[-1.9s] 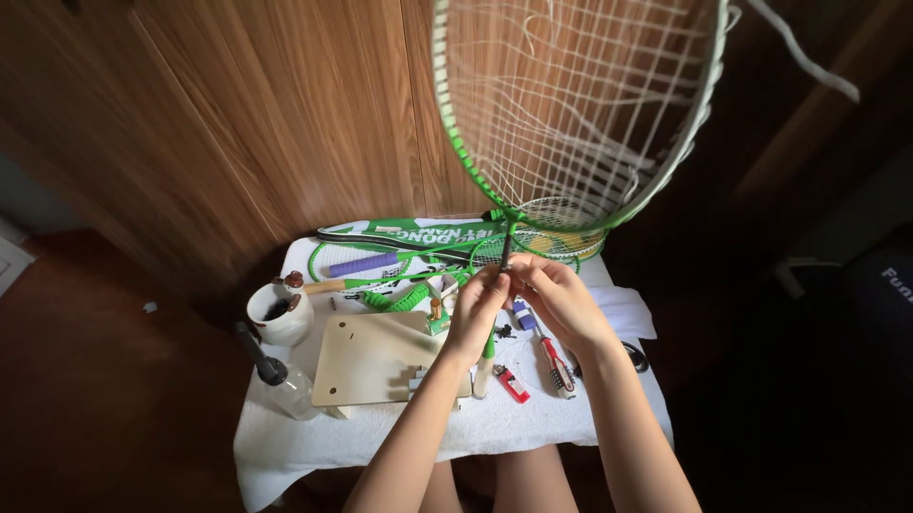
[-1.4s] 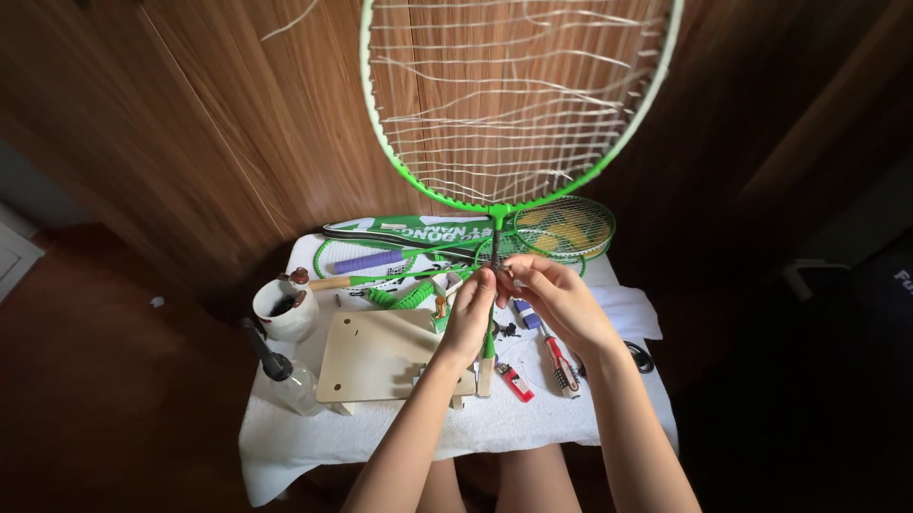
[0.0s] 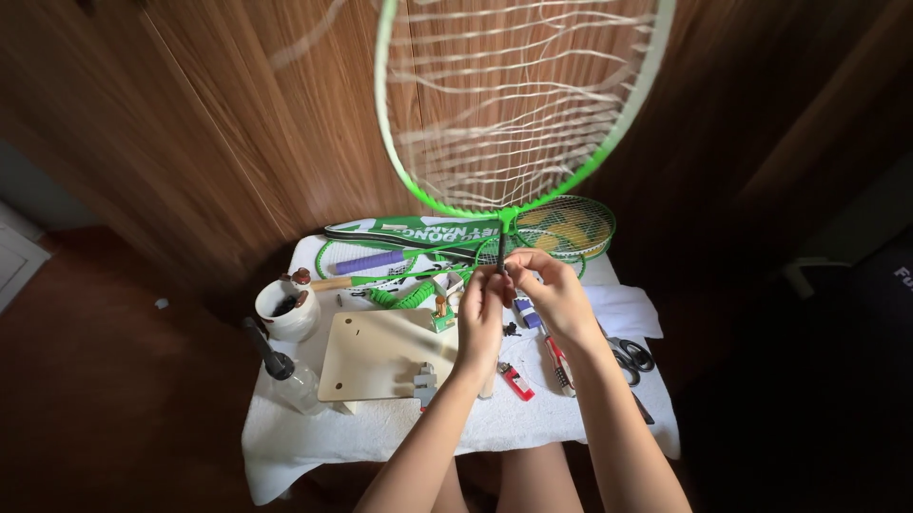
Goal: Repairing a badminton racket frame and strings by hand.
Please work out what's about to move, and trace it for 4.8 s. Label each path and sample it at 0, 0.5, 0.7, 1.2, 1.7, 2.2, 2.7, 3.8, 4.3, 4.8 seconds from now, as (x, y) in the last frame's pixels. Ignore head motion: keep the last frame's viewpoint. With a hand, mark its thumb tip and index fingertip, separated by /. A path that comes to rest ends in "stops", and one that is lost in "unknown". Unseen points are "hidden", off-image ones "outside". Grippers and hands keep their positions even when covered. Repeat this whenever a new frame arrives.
right hand: (510, 268)/(506, 272) (511, 269)/(499, 280) (526, 260)/(502, 249) (509, 273)/(503, 268) (511, 268)/(503, 269) (511, 269)/(503, 272) (513, 269)/(507, 275) (512, 271)/(504, 269) stops

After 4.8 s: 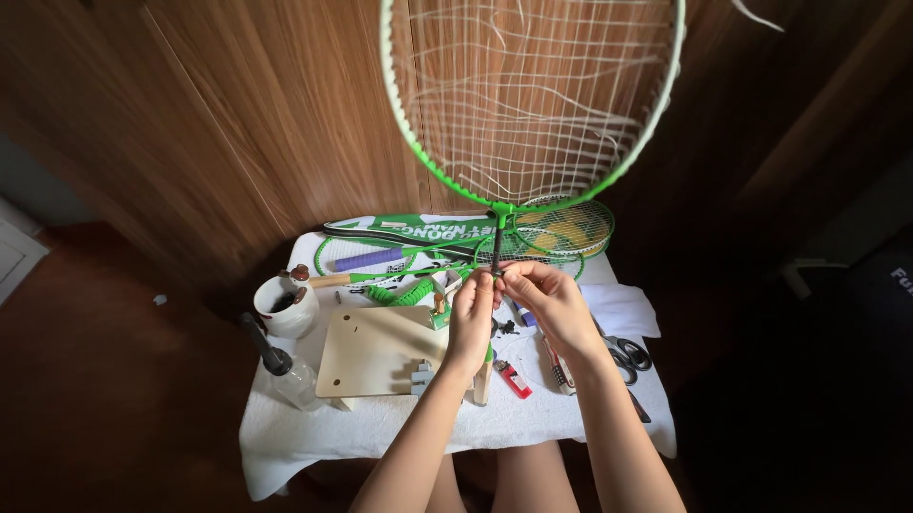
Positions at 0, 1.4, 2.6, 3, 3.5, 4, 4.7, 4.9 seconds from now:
left hand: (487, 275)/(504, 275) (490, 277)/(509, 275) (487, 273)/(503, 291) (496, 284)/(509, 285) (495, 293)/(504, 279) (493, 280)/(507, 283) (497, 286)/(512, 275) (500, 284)/(507, 271)

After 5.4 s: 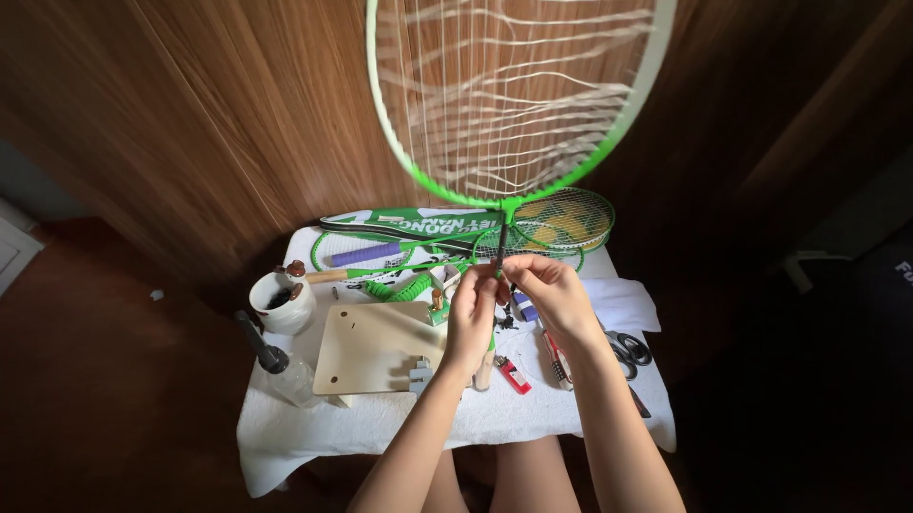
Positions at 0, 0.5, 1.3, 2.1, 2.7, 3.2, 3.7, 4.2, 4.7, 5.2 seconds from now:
green and white badminton racket with broken strings: (508, 207) (507, 213) (507, 207) (507, 216) (499, 211) (484, 215) (449, 198) (477, 202) (483, 222) (496, 215)
strip of black tape: (501, 249) (500, 250) (500, 250) (501, 252) (495, 250) (484, 250) (458, 239) (481, 245) (486, 255) (496, 252)
left hand: (493, 278)/(504, 271) (489, 277)/(506, 276) (494, 282)/(500, 278) (486, 277)/(504, 292) (488, 277)/(508, 292) (490, 277)/(484, 278) (463, 270)/(480, 274) (487, 277)/(493, 265) (491, 274)/(495, 272) (501, 275)/(502, 270)
right hand: (511, 271)/(499, 269) (514, 273)/(503, 278) (511, 277)/(502, 269) (512, 274)/(501, 275) (510, 265)/(498, 264) (502, 252)/(494, 250) (530, 241)/(521, 237) (503, 271)/(499, 250) (506, 270)/(504, 265) (507, 275)/(506, 272)

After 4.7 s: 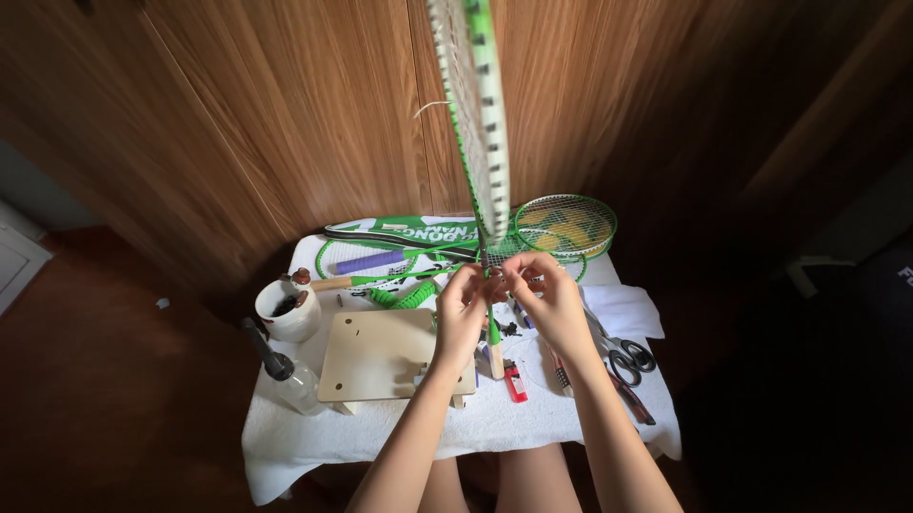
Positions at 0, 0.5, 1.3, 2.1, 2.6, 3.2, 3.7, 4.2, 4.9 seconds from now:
green and white badminton racket with broken strings: (484, 228) (496, 221) (501, 210) (507, 192) (480, 197) (474, 192) (473, 225) (458, 303) (421, 310)
strip of black tape: (486, 261) (496, 258) (504, 260) (515, 265) (505, 266) (508, 265) (477, 275) (459, 361) (429, 377)
left hand: (492, 280)/(496, 277) (502, 281)/(503, 275) (518, 278)/(495, 279) (506, 266)/(508, 271) (518, 266)/(489, 273) (497, 262)/(506, 273) (497, 308)/(495, 307) (461, 400)/(477, 383) (427, 413)/(448, 395)
right hand: (506, 276)/(504, 271) (507, 280)/(507, 277) (522, 285)/(520, 283) (530, 279)/(527, 279) (530, 290)/(527, 287) (546, 279)/(538, 281) (561, 315)/(550, 305) (523, 312)/(523, 314) (528, 327)/(514, 322)

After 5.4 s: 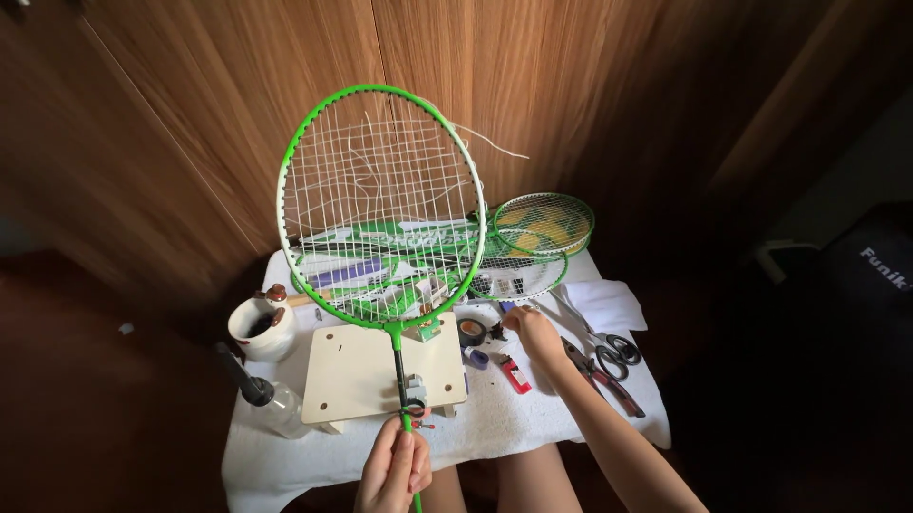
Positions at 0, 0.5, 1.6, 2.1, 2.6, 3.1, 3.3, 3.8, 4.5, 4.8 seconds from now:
green and white badminton racket with broken strings: (395, 329) (428, 195) (454, 176) (442, 157) (442, 146) (435, 182) (448, 190) (445, 199) (460, 217) (452, 209)
strip of black tape: (408, 399) (443, 263) (462, 226) (448, 213) (447, 203) (442, 225) (452, 227) (450, 242) (454, 245) (444, 239)
left hand: (406, 435)/(427, 413) (450, 304)/(472, 285) (445, 248)/(452, 250) (417, 232)/(427, 233) (427, 221)/(432, 221) (419, 238)/(439, 236) (425, 246)/(402, 216) (444, 264)/(443, 245) (427, 249)/(428, 245) (420, 244)/(420, 243)
right hand: (501, 326)/(506, 319) (474, 445)/(451, 411) (524, 395)/(498, 395) (524, 378)/(494, 374) (468, 262)/(462, 251) (444, 264)/(449, 245) (449, 259)/(452, 249) (449, 270)/(449, 251) (477, 265)/(464, 281) (459, 267)/(464, 262)

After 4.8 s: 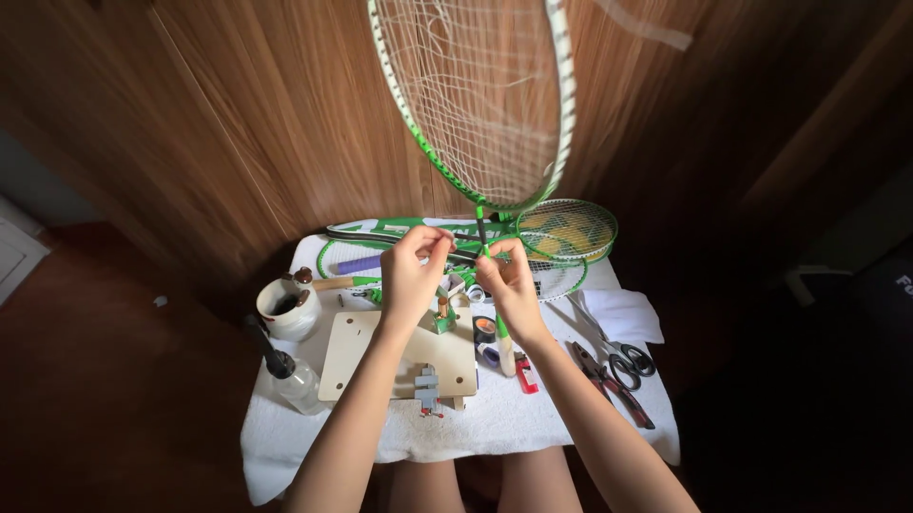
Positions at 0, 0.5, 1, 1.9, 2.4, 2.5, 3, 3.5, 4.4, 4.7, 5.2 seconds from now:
green and white badminton racket with broken strings: (479, 207) (494, 195) (490, 200) (486, 207) (487, 215) (487, 210) (495, 208) (493, 204) (481, 209) (491, 206) (495, 212)
strip of black tape: (469, 235) (470, 233) (481, 232) (486, 235) stops
left hand: (446, 238)/(446, 237) (434, 235)/(431, 233) (437, 249)/(439, 226) (481, 251)/(481, 251) (472, 243)/(471, 243) (468, 240)/(469, 240) (471, 248)/(471, 239) (497, 247)/(488, 233) (471, 240)/(472, 242) stops
right hand: (483, 262)/(488, 258) (502, 255)/(485, 277) (495, 259)/(486, 256) (496, 263)/(496, 261) (501, 261)/(494, 269) (504, 259)/(489, 270) (497, 260)/(500, 256) (502, 262)/(498, 259) (504, 257)/(483, 259) (509, 255)/(486, 260) (509, 261)/(490, 271)

